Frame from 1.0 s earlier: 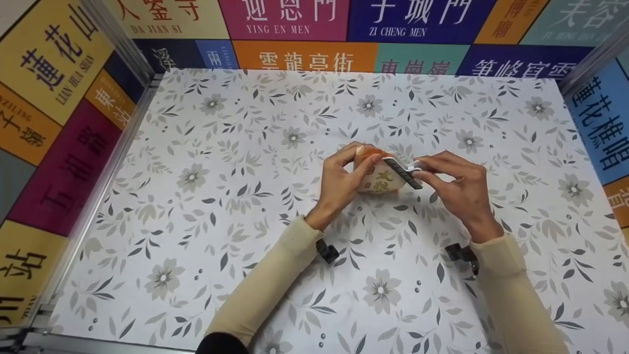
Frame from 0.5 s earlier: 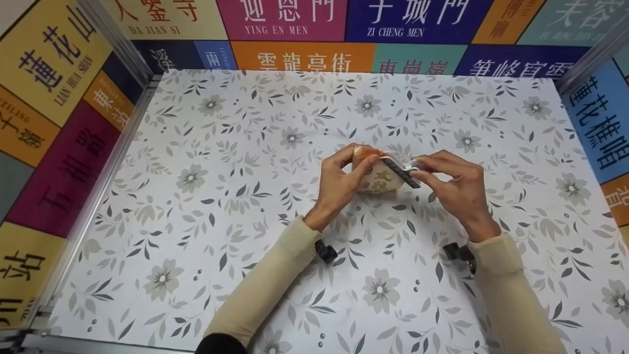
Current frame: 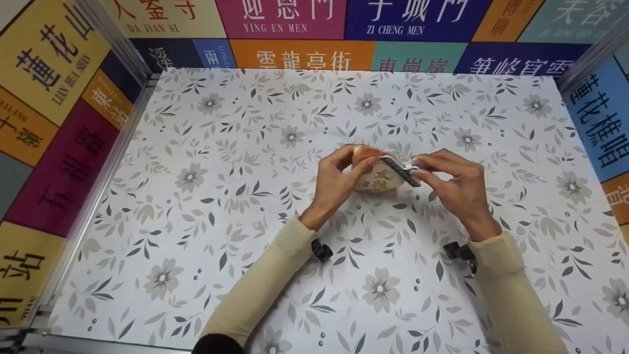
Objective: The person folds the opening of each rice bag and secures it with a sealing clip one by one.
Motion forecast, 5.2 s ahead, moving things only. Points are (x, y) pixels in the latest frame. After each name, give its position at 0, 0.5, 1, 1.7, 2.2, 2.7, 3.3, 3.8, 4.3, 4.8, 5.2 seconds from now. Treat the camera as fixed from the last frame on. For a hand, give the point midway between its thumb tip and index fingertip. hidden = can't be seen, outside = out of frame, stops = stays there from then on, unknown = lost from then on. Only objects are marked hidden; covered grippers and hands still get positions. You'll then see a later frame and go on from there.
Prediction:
dark sealing clip: (400, 171) (400, 170) (396, 168) (395, 167) (395, 167) (394, 166) (394, 166) (393, 165) (391, 165) (393, 167) (395, 155)
left hand: (381, 152) (380, 153) (379, 153) (379, 155) (379, 153) (378, 153) (379, 153) (378, 153) (379, 154) (376, 165) (374, 159)

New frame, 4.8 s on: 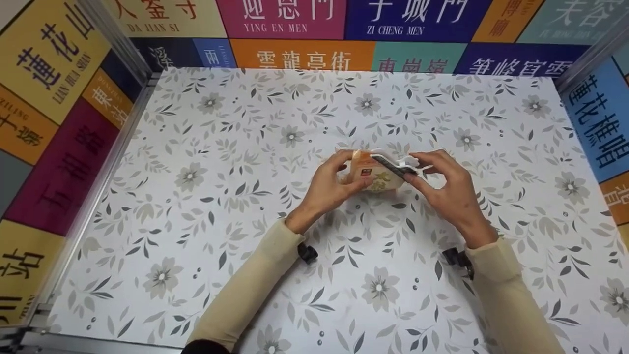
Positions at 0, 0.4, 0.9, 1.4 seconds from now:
dark sealing clip: (392, 166) (395, 155) stops
right hand: (413, 163) (413, 162) (400, 174) (398, 175)

